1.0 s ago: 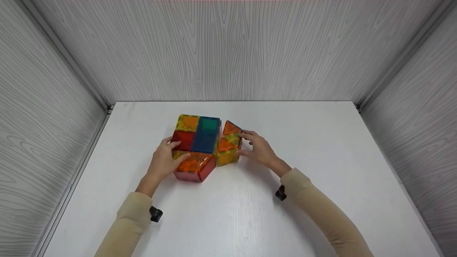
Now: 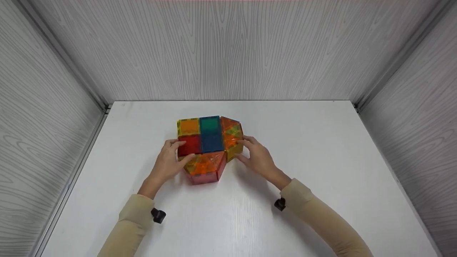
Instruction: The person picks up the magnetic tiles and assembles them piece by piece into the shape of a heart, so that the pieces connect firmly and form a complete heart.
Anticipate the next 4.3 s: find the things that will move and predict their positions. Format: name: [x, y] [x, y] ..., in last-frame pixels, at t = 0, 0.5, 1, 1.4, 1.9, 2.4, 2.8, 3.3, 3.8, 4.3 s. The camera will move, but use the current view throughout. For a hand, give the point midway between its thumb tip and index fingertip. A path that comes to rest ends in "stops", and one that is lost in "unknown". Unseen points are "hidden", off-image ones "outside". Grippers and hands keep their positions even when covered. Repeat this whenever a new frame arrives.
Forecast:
large multicolored magnetic tile assembly: [202, 148] [202, 148] [203, 149] [206, 151] [207, 152] [210, 154] [220, 152] [228, 151] [228, 151] [235, 151]
orange and yellow trapezoid magnetic tile block: [233, 138] [232, 136] [231, 134] [227, 129] [227, 129] [224, 128] [218, 124] [216, 124] [217, 123] [213, 130]
left hand: [188, 145] [188, 125] [188, 127] [184, 139] [188, 137] [189, 143] [199, 154] [206, 151] [207, 142] [212, 153]
right hand: [233, 145] [226, 152] [227, 149] [229, 141] [213, 167] [220, 171] [248, 159] [253, 156] [242, 158] [257, 149]

